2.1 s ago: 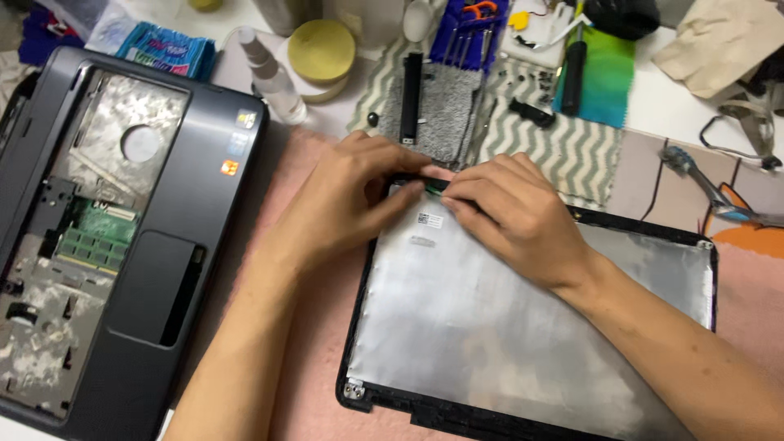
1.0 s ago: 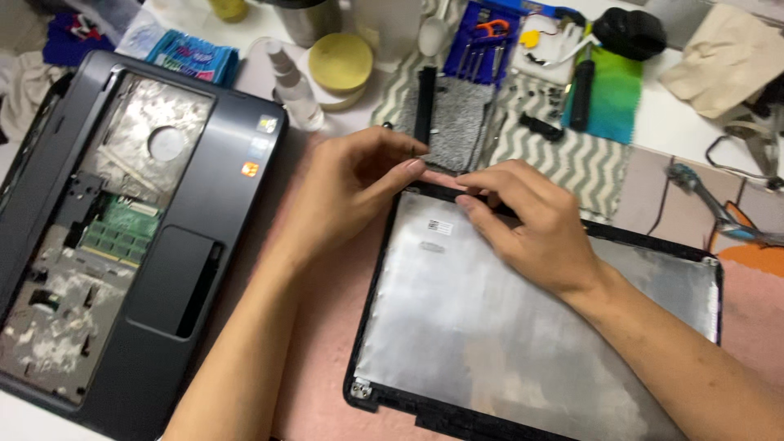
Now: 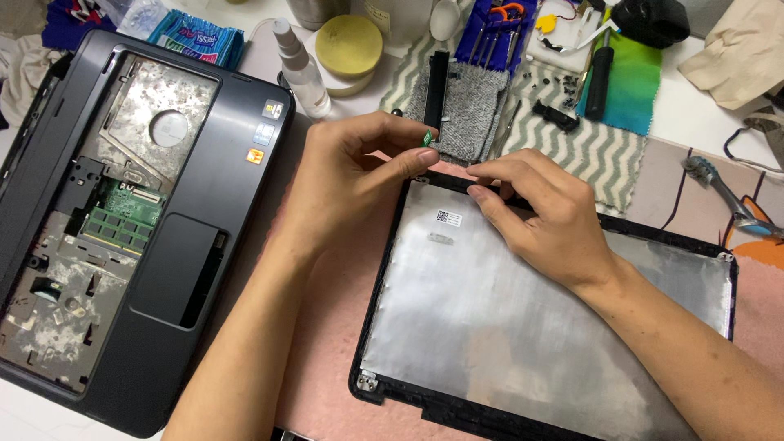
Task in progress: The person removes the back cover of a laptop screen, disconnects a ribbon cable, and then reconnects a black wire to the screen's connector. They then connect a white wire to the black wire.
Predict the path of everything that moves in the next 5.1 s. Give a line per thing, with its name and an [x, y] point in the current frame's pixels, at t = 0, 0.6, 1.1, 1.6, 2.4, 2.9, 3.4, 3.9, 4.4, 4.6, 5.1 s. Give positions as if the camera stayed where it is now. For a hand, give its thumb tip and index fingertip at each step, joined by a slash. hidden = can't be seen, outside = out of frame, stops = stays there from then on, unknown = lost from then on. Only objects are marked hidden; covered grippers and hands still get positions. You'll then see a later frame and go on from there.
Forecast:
black and white antenna cable with green tabs: [424, 149] [386, 186] [353, 224] [357, 279] [385, 294] [414, 356] outside outside outside [601, 339] [524, 325]
left hand: [434, 153]/[431, 129] [391, 127]/[384, 114] [351, 102]/[340, 89] [364, 113]/[359, 85] [432, 176]/[423, 154] [429, 186]/[419, 158] [435, 184]/[425, 152] [434, 185]/[429, 151] [436, 180]/[432, 147] [433, 188]/[428, 174] [435, 377]/[446, 356]
right hand: [474, 183]/[469, 170] [477, 184]/[473, 174] [471, 192]/[471, 182] [364, 311]/[358, 292] [341, 333]/[344, 332] [385, 384]/[383, 373] outside outside outside [663, 333]/[636, 342] [592, 313]/[611, 325]

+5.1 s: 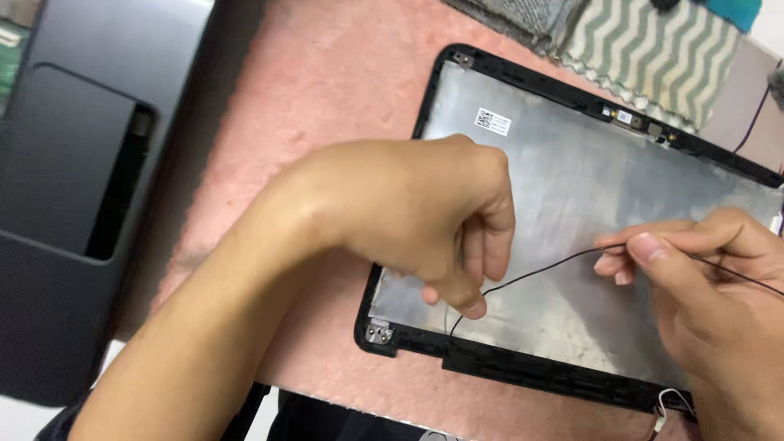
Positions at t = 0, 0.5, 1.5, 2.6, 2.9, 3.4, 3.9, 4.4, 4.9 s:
black and white antenna cable with green tabs: [576, 256] [567, 267] [560, 252] [570, 229] [573, 206] [506, 127] [533, 185] [535, 217] [592, 225]
left hand: [469, 320]/[479, 293] [460, 256]/[521, 283] [476, 267]/[523, 284] [520, 242]/[512, 259] [503, 212]/[511, 239] [484, 150]/[478, 161] [568, 118]/[544, 132] [594, 137]/[573, 142] [593, 111]/[571, 122]
right hand: [644, 242]/[671, 258] [650, 249]/[682, 249] [638, 230]/[663, 237] [621, 233]/[649, 238] [612, 232]/[633, 227] [664, 216]/[653, 199] [536, 303]/[533, 278] [447, 336]/[459, 347] [564, 349]/[554, 364]

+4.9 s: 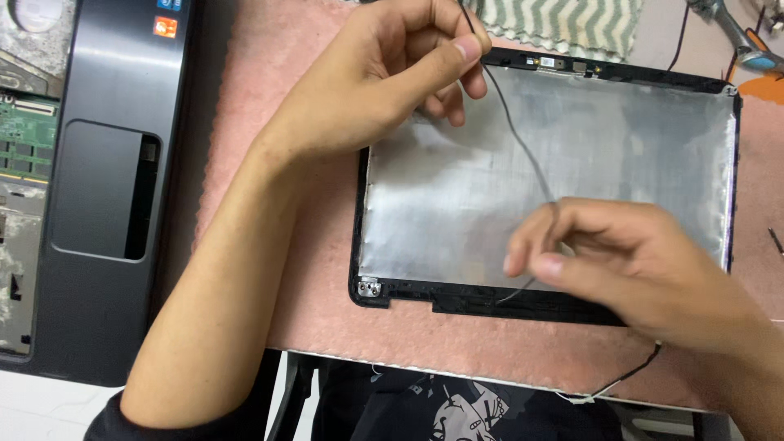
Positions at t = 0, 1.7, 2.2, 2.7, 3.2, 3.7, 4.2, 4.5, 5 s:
black and white antenna cable with green tabs: [521, 145] [663, 274] [620, 277] [605, 296] [767, 141] [778, 157] [726, 172] [693, 205] [675, 212]
right hand: [536, 265]/[532, 282] [705, 283]/[675, 298] [675, 328]/[651, 343] [717, 363]/[726, 380] outside [777, 173]/outside [745, 184]/[755, 148] [691, 210]/[683, 195] [675, 216]/[674, 202]

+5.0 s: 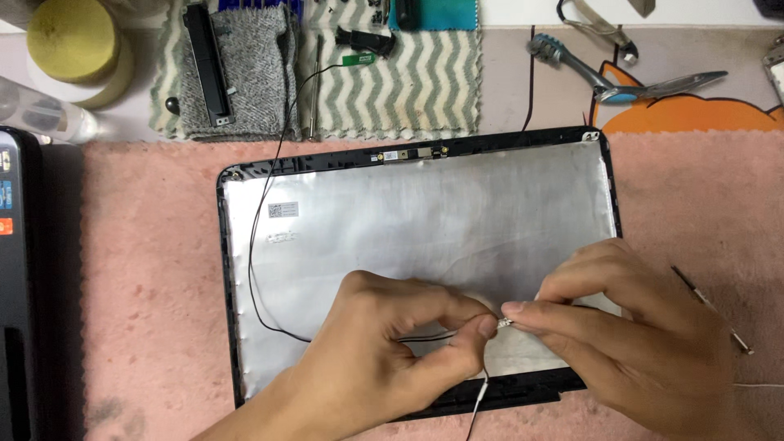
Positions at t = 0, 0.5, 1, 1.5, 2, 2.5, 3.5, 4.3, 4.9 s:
black and white antenna cable with green tabs: [502, 322] [500, 317] [507, 286] [484, 238] [507, 265] [527, 333] [516, 314] [497, 314] [510, 331]
left hand: [491, 329]/[494, 333] [480, 329]/[475, 328] [462, 283]/[456, 314] [454, 276]/[472, 271] [470, 289]/[492, 283] [498, 363]/[525, 348] [504, 349]/[506, 334] [493, 307]/[494, 312] [494, 321]/[509, 338]
right hand: [520, 313]/[508, 304] [521, 312]/[507, 303] [538, 296]/[540, 241] [548, 285]/[548, 219] [558, 281]/[551, 266] [536, 290]/[527, 297] [521, 310]/[501, 297] [504, 309]/[456, 311] [512, 336]/[478, 313]

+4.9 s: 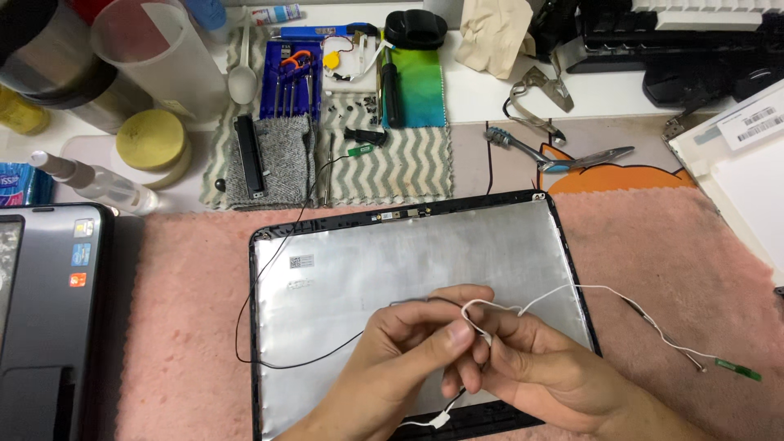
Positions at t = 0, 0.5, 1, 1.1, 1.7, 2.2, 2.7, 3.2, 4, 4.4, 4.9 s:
black and white antenna cable with green tabs: [485, 339] [471, 323] [473, 305] [473, 304] [458, 310] [448, 316] [428, 290] [436, 274] [421, 263] stops
left hand: [470, 327]/[484, 343] [451, 308]/[452, 306] [459, 304]/[461, 293] [467, 314]/[473, 296] [455, 309]/[450, 327] [434, 300]/[430, 320] [401, 264]/[402, 281] [455, 299]/[454, 297] [438, 285]/[436, 284] [462, 316]/[464, 311] [465, 318]/[462, 319]
right hand: [489, 347]/[461, 330] [481, 341]/[460, 350] [476, 322]/[467, 331] [479, 324]/[463, 330] [461, 337]/[458, 348] [461, 342]/[457, 345] [463, 332]/[455, 341] [467, 326]/[459, 335] [469, 337]/[458, 319] [476, 331]/[462, 323] [478, 324]/[471, 324]

